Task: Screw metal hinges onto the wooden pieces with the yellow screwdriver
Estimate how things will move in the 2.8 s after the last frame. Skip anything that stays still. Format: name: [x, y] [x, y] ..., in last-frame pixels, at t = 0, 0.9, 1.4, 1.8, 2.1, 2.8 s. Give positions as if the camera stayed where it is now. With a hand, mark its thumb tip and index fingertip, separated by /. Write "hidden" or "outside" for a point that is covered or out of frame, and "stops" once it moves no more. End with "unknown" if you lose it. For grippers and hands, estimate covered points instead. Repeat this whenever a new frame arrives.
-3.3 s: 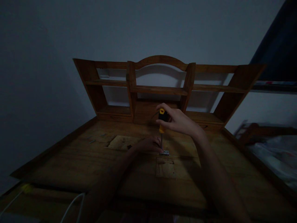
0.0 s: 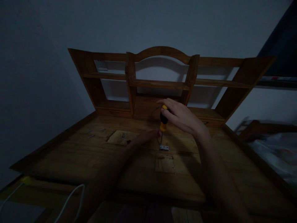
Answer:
left hand: [157, 128]/[162, 136] [146, 119]/[152, 125] [146, 119]/[152, 125] [151, 121]/[153, 125] stops
right hand: [162, 110]/[157, 105] [159, 115]/[154, 111] [160, 114]/[158, 109] [164, 113]/[157, 105] [158, 114]/[160, 108] [163, 113]/[157, 105]

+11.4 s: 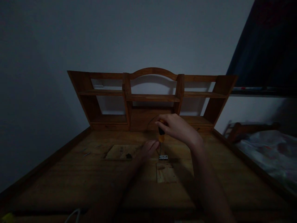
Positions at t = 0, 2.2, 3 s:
right hand: [158, 123]/[159, 126] [161, 127]/[157, 124] [161, 129]/[158, 127]

